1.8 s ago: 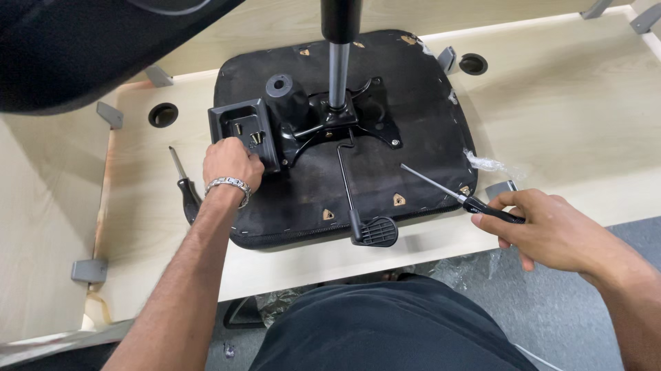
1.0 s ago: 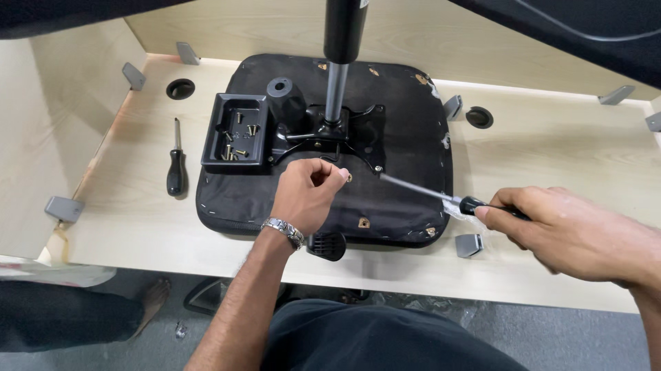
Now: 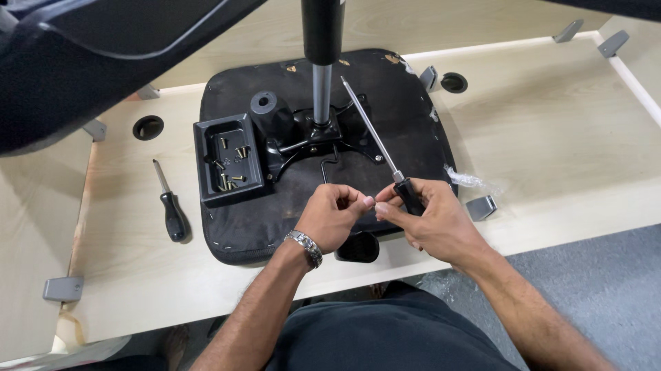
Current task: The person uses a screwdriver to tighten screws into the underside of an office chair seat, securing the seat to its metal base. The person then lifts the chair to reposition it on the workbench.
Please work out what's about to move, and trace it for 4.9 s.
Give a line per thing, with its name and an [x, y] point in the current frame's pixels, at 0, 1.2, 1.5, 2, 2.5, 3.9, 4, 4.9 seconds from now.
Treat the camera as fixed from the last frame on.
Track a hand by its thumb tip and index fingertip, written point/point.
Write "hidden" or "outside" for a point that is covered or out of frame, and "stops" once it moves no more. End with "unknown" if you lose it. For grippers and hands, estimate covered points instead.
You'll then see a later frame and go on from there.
long black-handled screwdriver: [402, 185] [405, 196] [397, 196] [401, 196] [395, 198] stops
small metal screw: [373, 204] [387, 213] [385, 214] [386, 212] [383, 214] stops
left hand: [372, 199]/[367, 213] [330, 230]/[306, 187] stops
right hand: [375, 206]/[375, 205] [389, 216]/[390, 216] [386, 213]/[390, 216] [388, 209]/[394, 215] [383, 213]/[396, 222] [381, 214]/[390, 218] [378, 213]/[391, 218] [378, 213]/[386, 212]

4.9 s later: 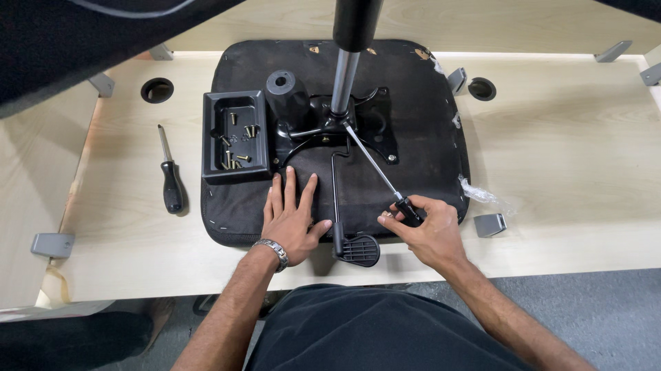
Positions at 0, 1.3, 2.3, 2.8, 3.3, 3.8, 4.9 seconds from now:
long black-handled screwdriver: [402, 203] [453, 169] [435, 168] [431, 171] [429, 172] [429, 159] [444, 158]
small metal screw: [385, 214] [386, 218] [386, 218] [387, 221] [384, 220] [403, 218] hidden
left hand: [328, 225]/[313, 176] [327, 225]/[311, 177] [325, 226]/[309, 178] [324, 227]/[310, 179] [417, 160]/[400, 123] [435, 96]/[463, 121] [504, 111]/[467, 133]
right hand: [382, 216]/[391, 216] [469, 181]/[480, 153] [441, 177]/[447, 131] [418, 179]/[447, 134] [402, 159]/[444, 160] [402, 216]/[415, 179] [403, 246]/[425, 177]

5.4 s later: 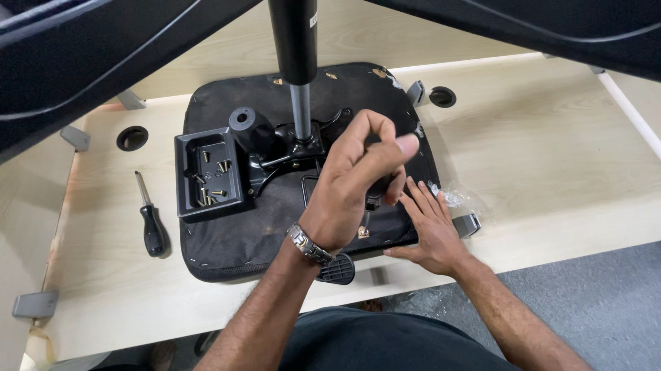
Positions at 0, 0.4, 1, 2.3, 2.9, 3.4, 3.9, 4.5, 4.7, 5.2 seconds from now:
long black-handled screwdriver: [375, 194] [378, 178] [381, 183] [391, 191] [402, 187] [393, 174] [392, 178] [397, 181] [389, 186] [386, 186]
left hand: [403, 142]/[388, 154] [428, 159]/[381, 158] [380, 114]/[400, 174] [403, 128]/[407, 162] [403, 133]/[440, 147] [433, 147]/[420, 155] [390, 124]/[415, 156] [401, 131]/[421, 150] [391, 129]/[409, 153] [387, 121]/[411, 173]

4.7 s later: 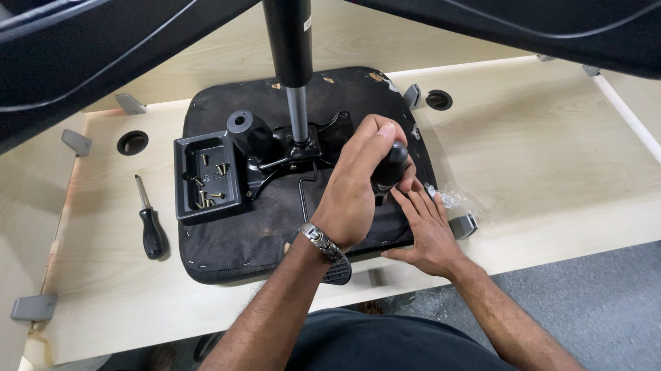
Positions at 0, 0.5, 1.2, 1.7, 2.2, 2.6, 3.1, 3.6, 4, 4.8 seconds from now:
long black-handled screwdriver: [383, 182] [380, 181] [394, 182] [393, 185] [387, 177] [378, 186] [382, 187] [384, 176] [380, 179] [378, 164]
left hand: [384, 126]/[403, 149] [380, 118]/[404, 169] [407, 136]/[422, 166] [395, 127]/[421, 171] [419, 147]/[412, 155] [383, 121]/[393, 143] [385, 121]/[413, 163] [428, 159]/[416, 163] [384, 120]/[393, 141] [409, 140]/[392, 153]
right hand: [381, 257]/[392, 188] [381, 258]/[393, 191] [380, 257]/[391, 187] [382, 256]/[392, 190] [380, 257]/[393, 187] [380, 257]/[391, 186] [382, 256]/[393, 189] [380, 255]/[393, 187] [380, 257]/[389, 184] [389, 239]/[401, 194]

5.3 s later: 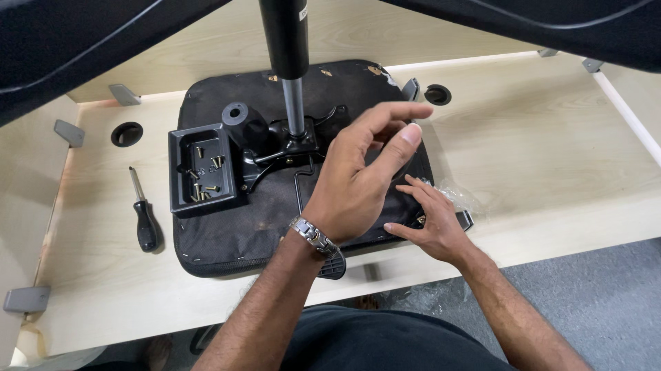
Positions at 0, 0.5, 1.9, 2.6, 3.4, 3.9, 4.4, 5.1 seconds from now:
long black-handled screwdriver: [376, 163] [377, 163] [393, 171] [387, 190] [376, 191] [376, 185] [375, 180] [367, 184]
small metal screw: hidden hidden [383, 220] [392, 229] [374, 230] [363, 231] [361, 232] [358, 233]
left hand: [412, 127]/[424, 118] [423, 142]/[400, 155] [404, 115]/[409, 128] [424, 151]/[395, 154] [409, 154]/[384, 164] [390, 125]/[398, 150] [405, 136]/[389, 152] [400, 126]/[385, 143]

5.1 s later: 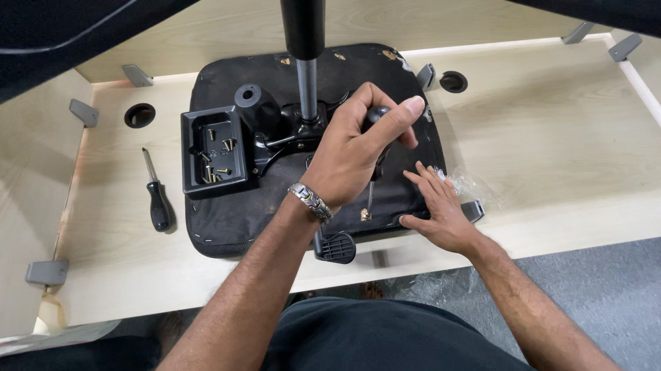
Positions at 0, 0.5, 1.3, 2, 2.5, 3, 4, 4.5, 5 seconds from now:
long black-handled screwdriver: [378, 165] [374, 161] [370, 152] [373, 165] [371, 162] [373, 152] [370, 148] [371, 149] [381, 167]
small metal screw: [368, 214] [363, 210] [357, 201] [357, 215] [352, 216] [354, 215] stops
left hand: [414, 106]/[398, 125] [401, 111]/[398, 97] [381, 89]/[394, 115] [412, 113]/[402, 123] [376, 105]/[399, 129] [419, 124]/[399, 135] [412, 119]/[383, 123] [422, 123]/[385, 137] [406, 110]/[416, 140]

